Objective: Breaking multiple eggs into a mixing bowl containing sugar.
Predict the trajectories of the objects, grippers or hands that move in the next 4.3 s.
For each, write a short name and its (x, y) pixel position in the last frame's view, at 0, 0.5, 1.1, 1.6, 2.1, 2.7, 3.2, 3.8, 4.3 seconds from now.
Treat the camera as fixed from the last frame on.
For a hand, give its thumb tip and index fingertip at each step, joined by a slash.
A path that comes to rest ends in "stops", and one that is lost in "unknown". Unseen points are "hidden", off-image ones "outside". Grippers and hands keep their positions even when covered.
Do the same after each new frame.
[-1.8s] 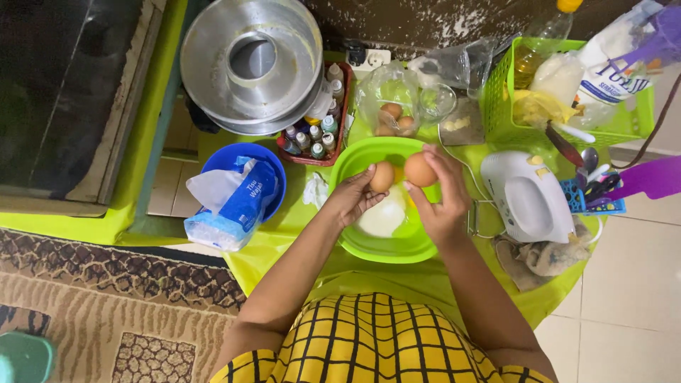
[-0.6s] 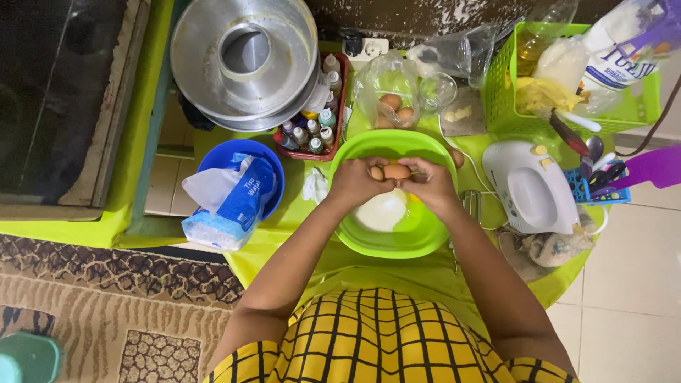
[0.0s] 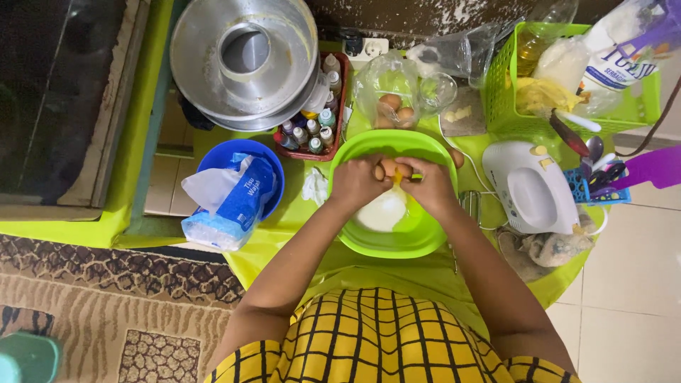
brown egg: (396, 168) (407, 153) (421, 173) (397, 176) (385, 171) (393, 170) (388, 148) (340, 120) hidden
brown egg: (379, 172) (375, 175) (363, 183) (363, 182) (363, 182) (361, 177) (278, 148) (271, 132) (237, 120)
stacked metal ring cake pans: (245, 56) (245, 56) (245, 56) (245, 56) (245, 56) (245, 56) (245, 57) (236, 31) outside
left hand: (389, 182)/(382, 160) (385, 157)/(403, 155) (394, 174)/(425, 197) (386, 181)/(398, 175) (377, 180)/(381, 160) (390, 188)/(383, 154) (261, 124)/(273, 133) (262, 109)/(273, 113) (230, 88)/(232, 102)
right hand: (407, 183)/(397, 159) (425, 153)/(420, 148) (463, 174)/(459, 176) (420, 166)/(420, 166) (433, 166)/(427, 153) (407, 164)/(395, 161) (397, 145)/(394, 146) (344, 116)/(340, 114) (286, 88)/(287, 85)

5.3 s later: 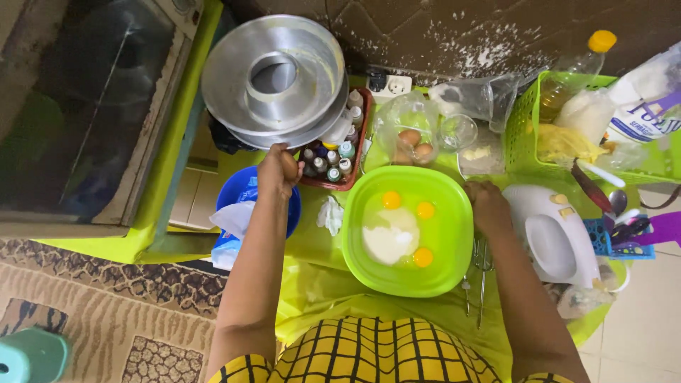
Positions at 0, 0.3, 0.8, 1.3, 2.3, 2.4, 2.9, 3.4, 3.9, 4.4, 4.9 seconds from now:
brown egg: (288, 166) (287, 166) (367, 197) (408, 213) (396, 209) (397, 210) (401, 211) (397, 211) hidden hidden hidden
brown egg: (478, 186) (480, 183) (458, 194) (444, 224) (419, 212) (417, 212) (418, 211) (415, 210) (419, 211) (443, 220) (419, 217)
stacked metal ring cake pans: (273, 79) (275, 82) (276, 93) stops
left hand: (284, 144)/(285, 152) (279, 142)/(283, 154) (366, 188)/(371, 186) (402, 205)/(413, 202) (413, 227)/(411, 206) (415, 227)/(409, 207) (414, 228)/(407, 207) (408, 226)/(406, 205) (401, 207)/(417, 202) (404, 210)/(449, 229) (409, 220)/(424, 219)
right hand: (464, 200)/(465, 185) (473, 190)/(484, 172) (462, 211)/(464, 180) (428, 232)/(450, 214) (419, 228)/(422, 201) (419, 226)/(422, 201) (420, 223)/(417, 201) (421, 224)/(417, 202) (435, 212)/(423, 207) (471, 228)/(455, 230) (449, 218)/(447, 223)

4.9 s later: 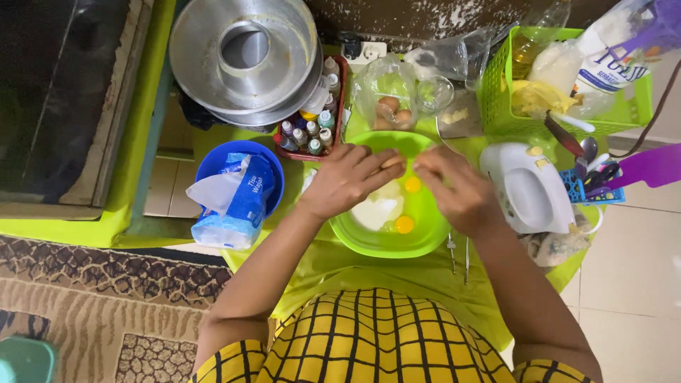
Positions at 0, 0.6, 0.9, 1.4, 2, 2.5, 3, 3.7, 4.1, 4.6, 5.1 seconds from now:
brown egg: hidden hidden (360, 167) (321, 141) (280, 138) (245, 116) (266, 135) (284, 147) (408, 170) (541, 166) (417, 191)
brown egg: (397, 163) (387, 176) (398, 162) (401, 159) (379, 115) hidden hidden hidden hidden hidden hidden
stacked metal ring cake pans: (245, 53) (245, 53) (245, 53) (245, 53) (245, 47) outside (242, 34) (245, 41) stops
left hand: (387, 165)/(401, 163) (378, 172)/(387, 169) (385, 178)/(384, 148) (319, 135)/(327, 136) (270, 115)/(272, 122) (234, 86)/(240, 98) (254, 111)/(258, 120) (262, 125)/(277, 130) (398, 156)/(392, 145) (385, 160)/(388, 146) (424, 199)/(422, 183)
right hand: (426, 163)/(424, 168) (432, 172)/(417, 161) (420, 169)/(420, 147) (412, 157)/(407, 148) (391, 111)/(386, 103) (319, 77)/(312, 78) (332, 87)/(333, 76) (385, 155)/(381, 142) (401, 184)/(414, 152) (518, 174)/(541, 153) (456, 198)/(455, 177)

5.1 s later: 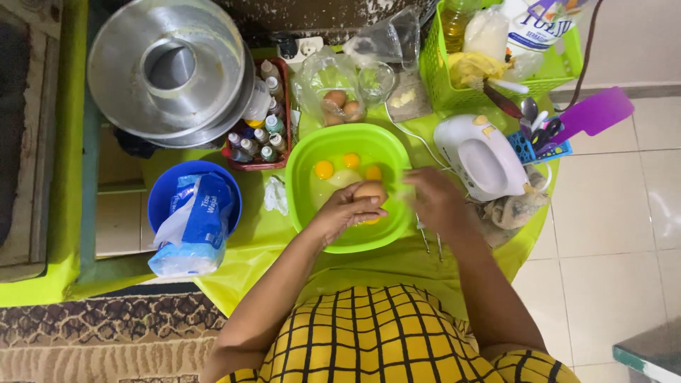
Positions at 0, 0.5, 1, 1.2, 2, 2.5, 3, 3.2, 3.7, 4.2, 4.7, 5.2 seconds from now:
brown egg: (369, 194) (351, 187) (353, 179) (350, 183) (349, 180) (349, 180) (350, 181) (358, 184) (359, 182) (356, 180) (349, 175) (333, 146)
purple spatula: (588, 115) (589, 119) (382, 179) (345, 188) (623, 138) (600, 109) (547, 150) stops
left hand: (376, 202)/(375, 184) (358, 198)/(359, 175) (369, 191)/(358, 161) (366, 192)/(356, 163) (360, 194)/(353, 164) (360, 195)/(354, 164) (359, 197)/(355, 165) (367, 203)/(361, 152) (359, 204)/(360, 160) (356, 191)/(351, 172) (343, 190)/(348, 167) (332, 161)/(362, 148)
right hand: (407, 195)/(401, 175) (562, 138)/(569, 131) (409, 206)/(411, 207) (380, 209)/(382, 202) (615, 137)/(606, 146) (563, 140)/(568, 137) (553, 138)/(555, 144) (405, 181)/(400, 162) (368, 191)/(366, 167) (359, 193)/(358, 172) (365, 186)/(351, 168) (383, 161)/(355, 163)

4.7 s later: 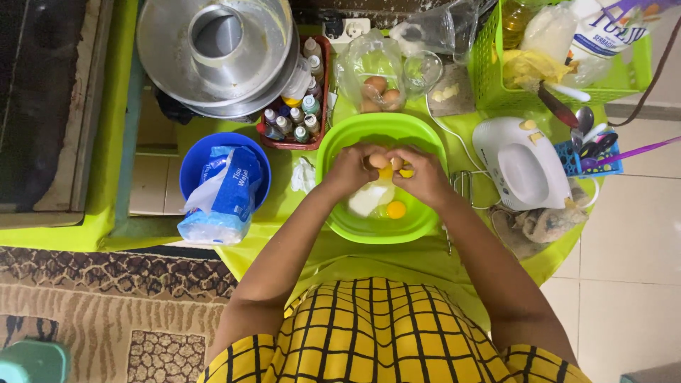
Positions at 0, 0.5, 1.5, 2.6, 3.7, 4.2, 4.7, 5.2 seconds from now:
brown egg: (384, 161) (388, 123) (378, 139) (374, 157) (372, 164) (395, 156) (397, 119) (359, 91)
stacked metal ring cake pans: (216, 39) (216, 39) (216, 39) (216, 39) (216, 39) (216, 39) (230, 45) (234, 15)
left hand: (375, 176)/(384, 153) (385, 139)/(422, 128) (379, 158)/(402, 145) (366, 175)/(364, 124) (364, 179)/(377, 159) (389, 180)/(385, 139) (257, 113)/(260, 113) (245, 105)/(246, 101)
right hand: (398, 174)/(387, 154) (437, 146)/(409, 144) (424, 155)/(418, 140) (428, 169)/(432, 130) (418, 175)/(417, 142) (410, 162)/(403, 147) (416, 123)/(409, 109) (374, 90)/(372, 84)

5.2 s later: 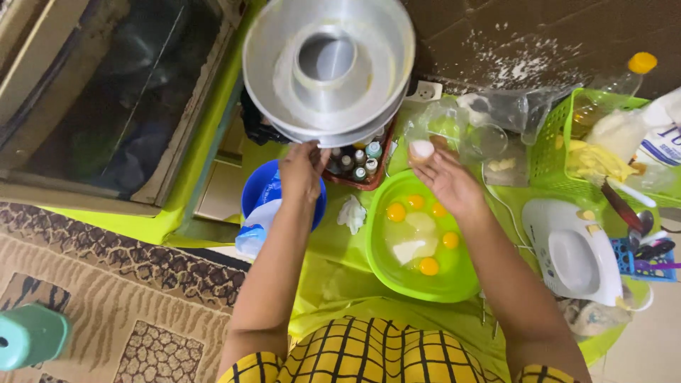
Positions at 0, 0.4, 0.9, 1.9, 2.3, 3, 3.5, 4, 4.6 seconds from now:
stacked metal ring cake pans: (328, 64) (304, 28) (319, 67) (307, 80) stops
clear plastic bag of eggs: (437, 128) (437, 128) (437, 128) (437, 128) (437, 128) (457, 140) outside (664, 178) (679, 179)
left hand: (314, 140)/(314, 136) (277, 120)/(276, 117) (304, 140)/(304, 138) (328, 151)/(328, 163) (437, 154)/(457, 102) (465, 140)/(477, 129) (533, 152)/(561, 115) (434, 149)/(442, 128) (415, 161)/(422, 140)
right hand: (437, 153)/(436, 148) (356, 97)/(354, 94) (476, 178)/(474, 165) (525, 259)/(523, 246) (473, 179)/(479, 151) (456, 150)/(457, 141) outside (677, 184)/outside outside

